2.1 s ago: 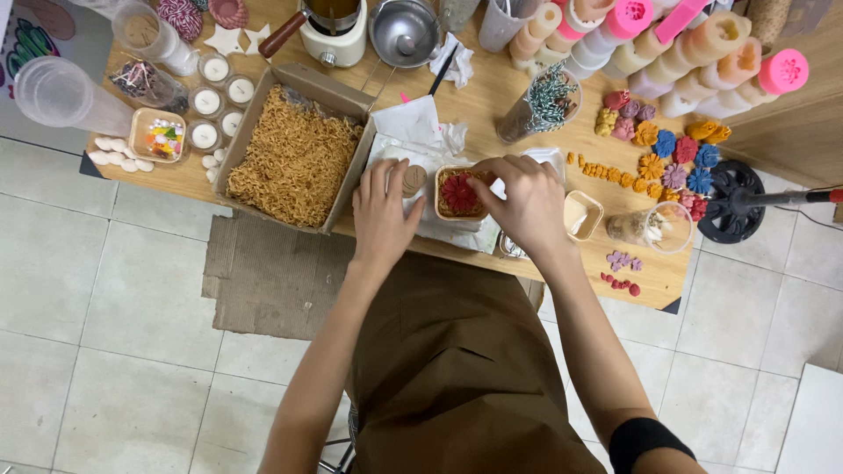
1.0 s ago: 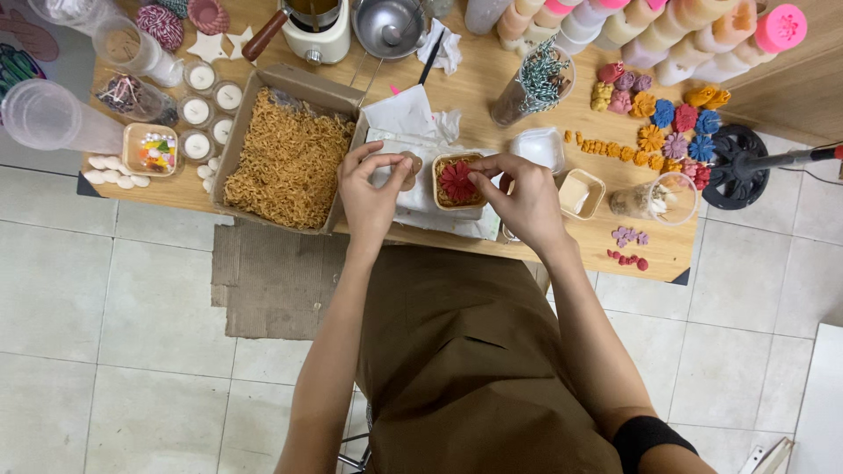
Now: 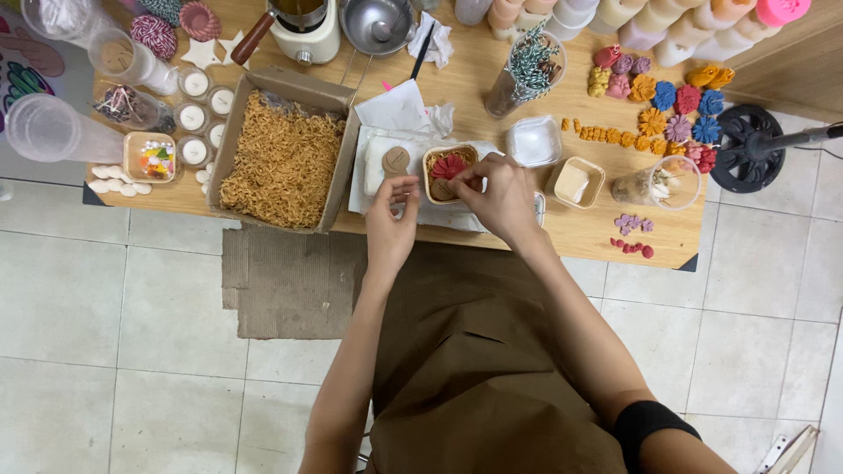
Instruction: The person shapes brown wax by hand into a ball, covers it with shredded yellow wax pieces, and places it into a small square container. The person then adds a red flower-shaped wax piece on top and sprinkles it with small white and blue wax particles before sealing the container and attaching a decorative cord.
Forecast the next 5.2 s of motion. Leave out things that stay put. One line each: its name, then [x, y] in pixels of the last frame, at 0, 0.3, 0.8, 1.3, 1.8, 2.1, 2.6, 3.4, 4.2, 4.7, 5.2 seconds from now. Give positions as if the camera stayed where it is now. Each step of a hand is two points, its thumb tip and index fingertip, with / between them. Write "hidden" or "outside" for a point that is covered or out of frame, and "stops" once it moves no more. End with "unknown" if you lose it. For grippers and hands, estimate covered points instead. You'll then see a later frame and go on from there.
white dried bunny-tail sprig: hidden hidden hidden hidden hidden hidden [674, 169] [527, 172] [478, 181] stops
left hand: [417, 191]/[415, 180] [418, 196]/[423, 177] [422, 196]/[428, 176] [468, 191]/[468, 170] [553, 211]/[562, 194] [560, 211]/[569, 197] [550, 213]/[555, 201] [459, 214]/[460, 202] [444, 217]/[446, 201] [457, 219]/[456, 197] [474, 217]/[475, 179]
right hand: [455, 183]/[463, 180] [452, 187]/[460, 184] [472, 172]/[478, 163] [748, 145]/[752, 139] [655, 184]/[666, 175] [664, 182]/[674, 177] [696, 177]/[696, 171] [543, 178]/[536, 166] [485, 170]/[480, 168] [482, 172]/[476, 168] [488, 170]/[482, 164]

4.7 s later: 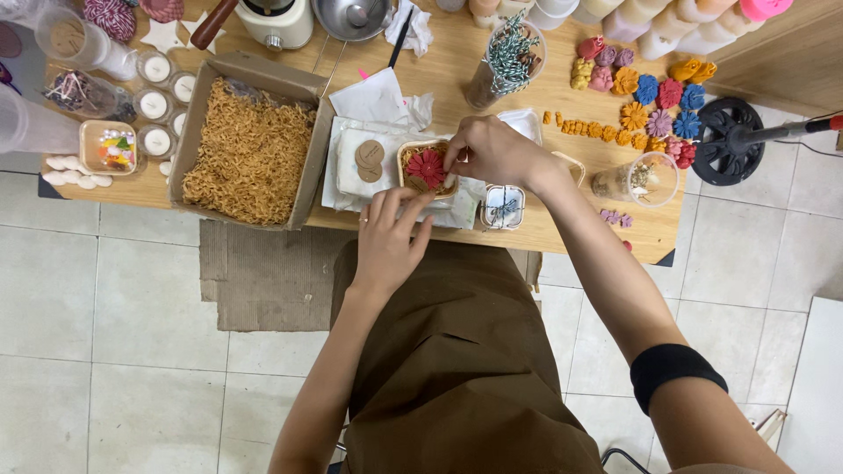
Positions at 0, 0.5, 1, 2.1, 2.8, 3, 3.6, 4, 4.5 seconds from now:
left hand: [430, 220]/[429, 197] [449, 217]/[449, 179] [454, 217]/[453, 179] [457, 210]/[449, 171] [503, 221]/[505, 190] [508, 222]/[510, 190] [520, 225]/[528, 199] [512, 223]/[522, 198] [526, 216]/[520, 189]
right hand: [457, 170]/[451, 166] [463, 169]/[457, 162] [459, 166]/[456, 153] [624, 155]/[624, 147] [631, 190]/[633, 182] [632, 193]/[641, 178] [649, 182]/[651, 176] [676, 167]/[682, 169] [659, 163]/[648, 174]

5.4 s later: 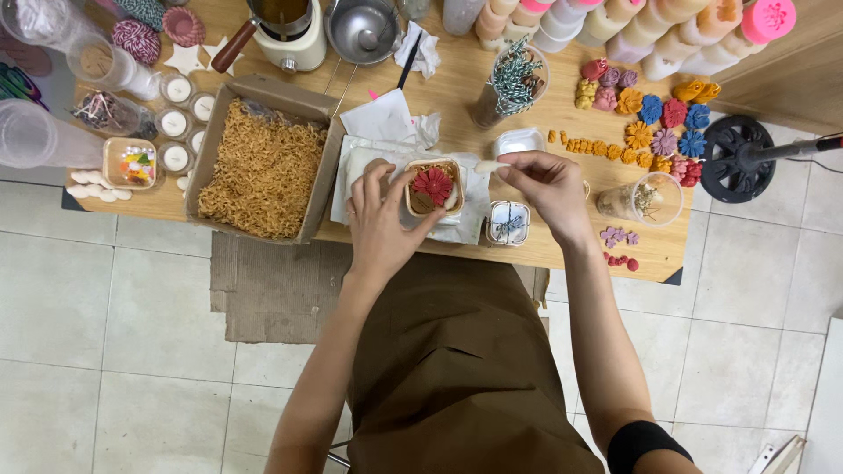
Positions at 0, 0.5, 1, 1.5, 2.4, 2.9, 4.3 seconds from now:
white dried bunny-tail sprig: [452, 199] hidden hidden hidden hidden [418, 211] hidden
white dried bunny-tail sprig: [486, 167] [498, 163] [506, 164] [505, 171] [505, 171] [462, 196] hidden
left hand: [443, 214]/[411, 175] [457, 202]/[451, 191] [455, 194]/[449, 187] [464, 203]/[455, 192] [463, 199]/[457, 202] [417, 218]/[412, 202] [447, 231]/[451, 204]
right hand: [504, 172]/[501, 160] [517, 166]/[514, 160] [524, 168]/[522, 160] [522, 177]/[521, 168] [522, 178]/[521, 172] [483, 197]/[478, 192] [458, 182]/[456, 153]

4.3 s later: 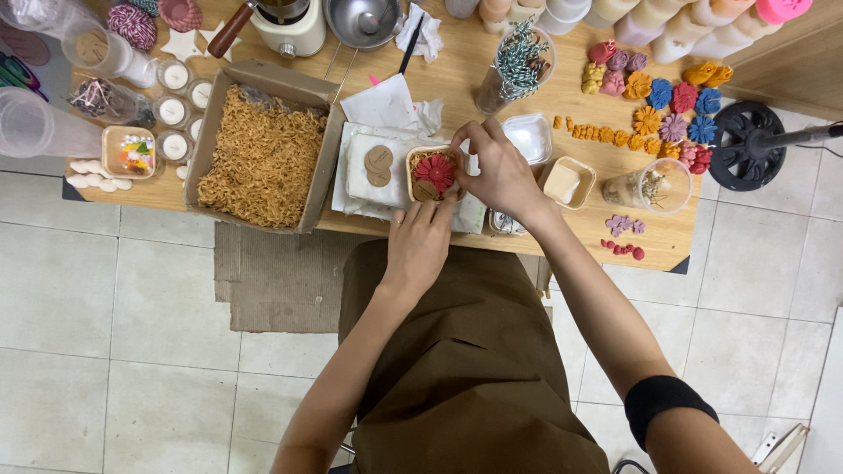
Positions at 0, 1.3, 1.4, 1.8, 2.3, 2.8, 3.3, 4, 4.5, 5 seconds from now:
white dried bunny-tail sprig: hidden [432, 210] [432, 211] [445, 202] [450, 191] stops
white dried bunny-tail sprig: hidden hidden hidden hidden hidden [475, 153] [436, 158] [417, 162] stops
left hand: [447, 222]/[452, 195] [427, 207]/[438, 197] [426, 206]/[436, 197] [428, 206]/[436, 206] [432, 197]/[436, 198] [401, 184]/[401, 174] [404, 173]/[399, 163] [406, 176]/[402, 160] [404, 176]/[401, 161] [408, 179]/[408, 163]
right hand: [458, 173]/[457, 142] [455, 208]/[442, 197] [452, 213]/[438, 202] [448, 214]/[437, 205] [445, 210]/[449, 174] [477, 154]/[475, 141] [443, 158]/[450, 151] [422, 173]/[425, 154] [425, 172]/[425, 156] [423, 170]/[420, 143]

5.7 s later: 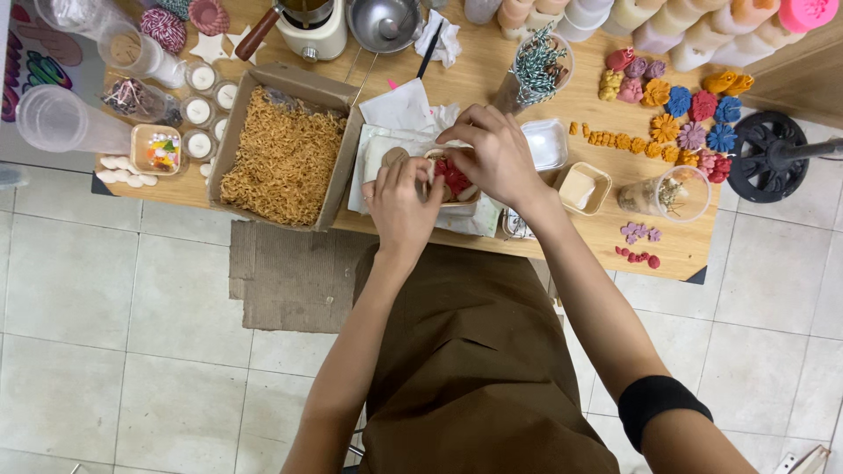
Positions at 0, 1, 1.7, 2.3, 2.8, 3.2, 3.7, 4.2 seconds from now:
left hand: [440, 177]/[428, 172] [424, 171]/[422, 159] [428, 174]/[425, 164] [426, 179]/[421, 172] [426, 173]/[423, 165] [430, 166]/[426, 160] [419, 170]/[425, 161] [417, 185]/[425, 176]
right hand: [455, 156]/[445, 141] [487, 150]/[484, 140] [472, 165]/[470, 157] [475, 167]/[476, 158] [475, 167]/[476, 158] [467, 165]/[462, 156] [475, 160]/[476, 151] [527, 149]/[526, 136]

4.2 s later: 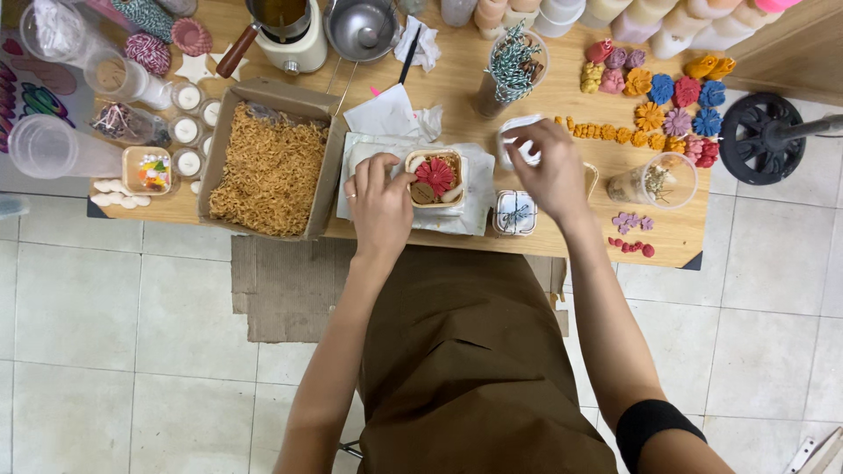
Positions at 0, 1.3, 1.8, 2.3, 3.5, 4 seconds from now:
clear square plastic lid: [522, 140] [522, 140] [524, 141] [524, 142] [427, 183] [429, 181]
left hand: [404, 190]/[411, 181] [462, 194]/[454, 189] [458, 187]/[453, 183] [440, 181]/[441, 174] [394, 193]/[390, 175] [412, 202]/[412, 186]
right hand: [510, 148]/[509, 136] [523, 164]/[521, 161] [523, 165]/[523, 159] [545, 143]/[544, 136] [453, 219]/[443, 151] [448, 217]/[440, 151]

